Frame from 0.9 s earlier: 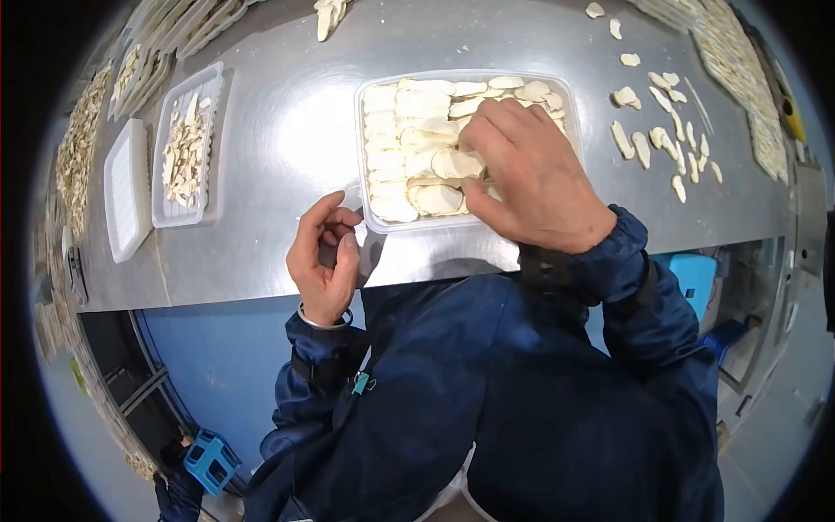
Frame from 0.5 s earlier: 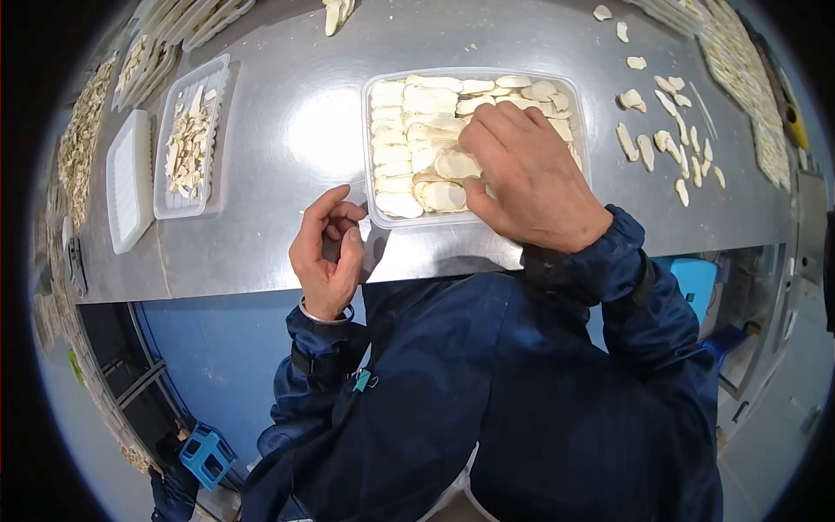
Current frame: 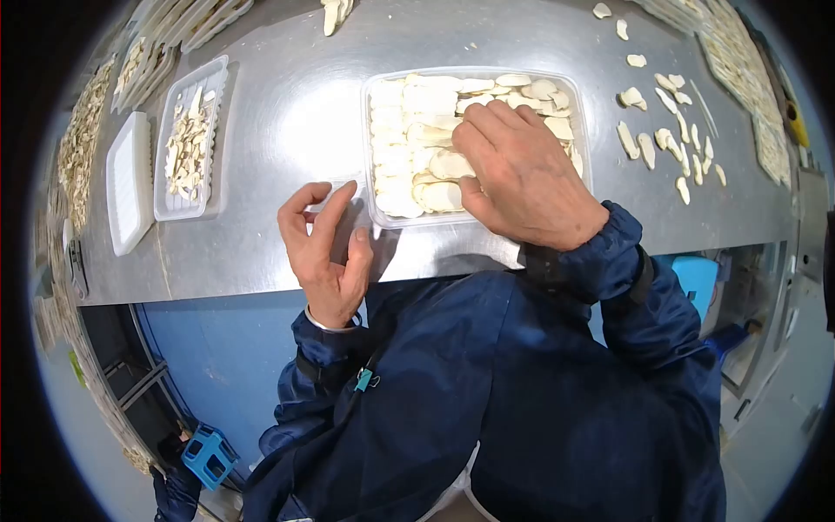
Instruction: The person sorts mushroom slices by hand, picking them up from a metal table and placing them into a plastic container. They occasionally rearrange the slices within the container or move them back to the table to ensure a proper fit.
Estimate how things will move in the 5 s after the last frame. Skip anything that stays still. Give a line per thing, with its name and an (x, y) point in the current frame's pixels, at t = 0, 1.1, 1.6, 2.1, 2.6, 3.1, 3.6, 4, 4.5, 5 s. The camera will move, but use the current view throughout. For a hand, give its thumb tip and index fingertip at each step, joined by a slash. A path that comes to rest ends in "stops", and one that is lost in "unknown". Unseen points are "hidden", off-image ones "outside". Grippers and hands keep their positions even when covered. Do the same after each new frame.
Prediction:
large oval mushroom slice: (451, 164) (489, 85) (471, 82) stops
pale oblong mushroom slice: (622, 30) (622, 30) (622, 30) (622, 30) (622, 30) (623, 31) (621, 38) (622, 39) (471, 93) (465, 93)
left hand: (355, 231)/(355, 190) (331, 230)/(326, 202) (337, 234)/(328, 205) stops
right hand: (480, 172)/(477, 153) (508, 99)/(514, 77) (490, 93)/(495, 72) (601, 57)/(601, 38) (649, 76)/(634, 51) (635, 36)/(620, 18) (633, 44)/(637, 38) (625, 45)/(633, 44) (488, 100)/(492, 80) (481, 103)/(480, 77)

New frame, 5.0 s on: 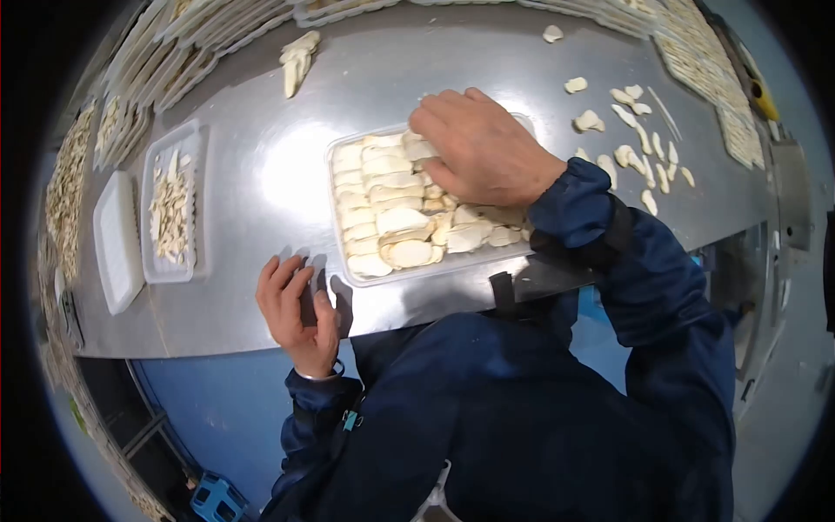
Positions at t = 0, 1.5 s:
right hand: (434, 160)/(430, 134) (571, 103)/(582, 94)

